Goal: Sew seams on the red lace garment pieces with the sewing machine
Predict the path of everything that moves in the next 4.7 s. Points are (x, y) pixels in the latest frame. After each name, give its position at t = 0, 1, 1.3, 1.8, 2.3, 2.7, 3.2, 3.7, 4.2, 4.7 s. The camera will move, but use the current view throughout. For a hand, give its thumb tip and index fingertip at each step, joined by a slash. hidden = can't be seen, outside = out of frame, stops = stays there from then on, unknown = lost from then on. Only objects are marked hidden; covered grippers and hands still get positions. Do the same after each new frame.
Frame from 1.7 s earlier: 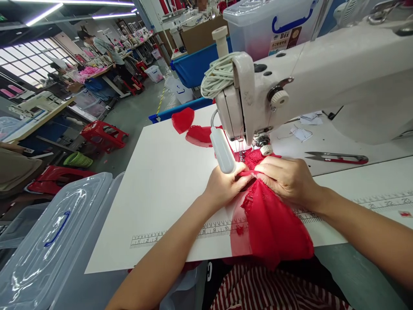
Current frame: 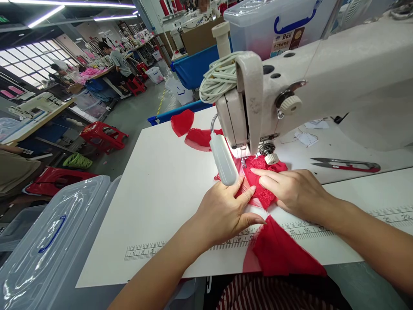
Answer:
red lace and mesh garment piece: (280, 251) (280, 251) (280, 251) (280, 251) (280, 251) (270, 236) (268, 236) (274, 244) (273, 243) (271, 239)
red lace and mesh garment piece: (258, 181) (255, 177) (255, 176) (255, 172) (254, 171) (252, 165) (253, 165) (254, 169) (253, 167) (251, 164)
left hand: (267, 225)/(252, 190) (271, 228)/(249, 180) (272, 231)/(252, 182) (266, 220)/(249, 178) (243, 185)/(241, 190) (240, 172)/(245, 177) (246, 179)/(249, 180) (274, 224)/(253, 182) (277, 230)/(251, 180) (273, 221)/(248, 175)
right hand: (278, 185)/(263, 186) (279, 178)/(270, 187) (281, 179)/(272, 187) (275, 173)/(270, 181) (271, 174)/(263, 174) (257, 176)/(253, 177) (262, 178)/(258, 177) (273, 176)/(274, 185) (276, 174)/(274, 182) (271, 170)/(266, 176)

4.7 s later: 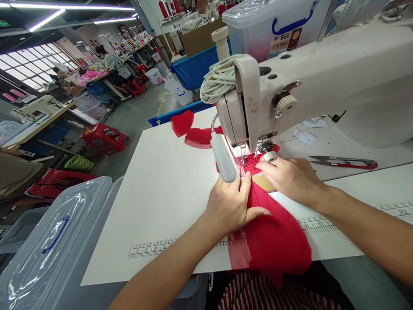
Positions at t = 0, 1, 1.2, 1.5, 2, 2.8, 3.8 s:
red lace and mesh garment piece: (271, 234) (268, 227) (269, 228) (269, 229) (267, 227) (262, 257) (257, 248)
red lace and mesh garment piece: (250, 163) (245, 160) (244, 160) (244, 160) (243, 160) (207, 148) (211, 162)
red lace and mesh garment piece: (198, 138) (198, 138) (198, 138) (198, 138) (198, 138) (170, 132) (196, 135)
left hand: (273, 217)/(248, 173) (274, 211)/(249, 172) (277, 215)/(248, 175) (276, 214)/(249, 175) (272, 206)/(249, 174) (199, 156)/(195, 143) (230, 197)/(234, 198)
right hand: (271, 168)/(265, 174) (264, 175)/(255, 178) (264, 175)/(254, 175) (262, 174)/(254, 174) (263, 172)/(255, 174) (269, 187)/(262, 193) unknown

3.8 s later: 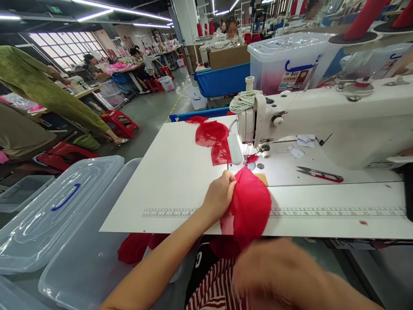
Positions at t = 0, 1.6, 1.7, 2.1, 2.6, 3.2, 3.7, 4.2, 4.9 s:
red lace and mesh garment piece: (247, 205) (251, 187) (255, 192) (256, 207) (264, 202) (256, 211) (259, 208) (261, 215) (257, 209)
left hand: (231, 182)/(234, 183) (236, 181)/(248, 177) (243, 187)/(254, 181) (251, 205)/(260, 202) (251, 204)/(259, 198) (256, 175)/(248, 181) (247, 179)/(245, 178) (253, 188)/(245, 192) (239, 183)/(246, 182)

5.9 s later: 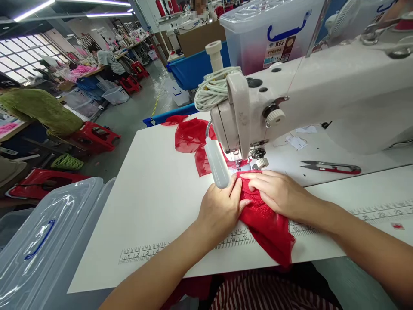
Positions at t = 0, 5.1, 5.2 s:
red lace and mesh garment piece: (266, 220) (266, 229) (265, 227)
right hand: (264, 188)/(250, 194) (279, 214)/(271, 215) (276, 211)/(269, 212)

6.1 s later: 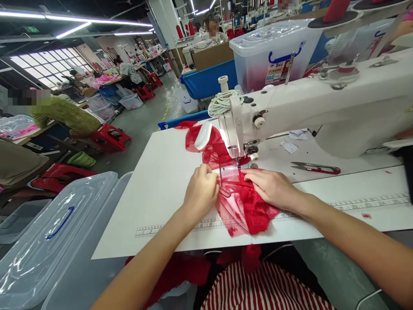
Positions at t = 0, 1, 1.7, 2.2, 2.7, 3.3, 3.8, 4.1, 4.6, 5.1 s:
red lace and mesh garment piece: (244, 202) (247, 208) (251, 209) (254, 208) (254, 208) (256, 207) (255, 205) (256, 205) stops
small white gooseneck sewing lamp: (203, 136) (215, 147) (216, 151) stops
left hand: (215, 180)/(219, 183) (214, 168)/(229, 155) (239, 188)/(242, 179) (243, 192)/(240, 175) (243, 190)/(241, 175) (244, 189)/(241, 174) (244, 189)/(241, 173) (244, 189)/(240, 172) (243, 190)/(240, 172) (245, 195)/(236, 193)
right hand: (256, 182)/(244, 181) (257, 183)/(243, 182) (255, 182)/(242, 180) (257, 180)/(243, 176) (257, 180)/(244, 176) (258, 177)/(245, 174) (257, 176)/(245, 174) (255, 175)/(244, 172) (254, 174)/(243, 172) (254, 186)/(247, 187)

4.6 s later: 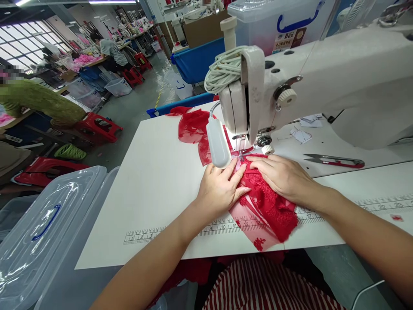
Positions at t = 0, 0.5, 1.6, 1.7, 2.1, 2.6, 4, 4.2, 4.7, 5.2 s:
red lace and mesh garment piece: (263, 203) (267, 204) (266, 204) (266, 203) (263, 197) (261, 196) (259, 193) (257, 190) (258, 190) (250, 188)
red lace and mesh garment piece: (204, 151) (204, 151) (204, 151) (204, 151) (204, 151) (204, 151) (204, 151) (204, 151) (220, 137) (202, 144)
red lace and mesh garment piece: (192, 126) (192, 126) (192, 126) (192, 126) (192, 126) (192, 126) (192, 126) (192, 126) (188, 119) (183, 121)
left hand: (248, 189)/(244, 167) (253, 197)/(241, 192) (255, 206)/(249, 178) (254, 205)/(249, 177) (250, 195)/(247, 171) (254, 198)/(247, 178) (250, 195)/(245, 170) (248, 190)/(243, 167) (213, 150)/(211, 142) (240, 206)/(240, 211)
right hand: (262, 170)/(248, 167) (263, 185)/(254, 185) (270, 180)/(260, 181) (270, 178)/(261, 182) (268, 173)/(258, 176) (267, 176)/(252, 175) (267, 170)/(251, 168) (265, 169)/(251, 167) (267, 166)/(253, 164) (280, 182)/(269, 188)

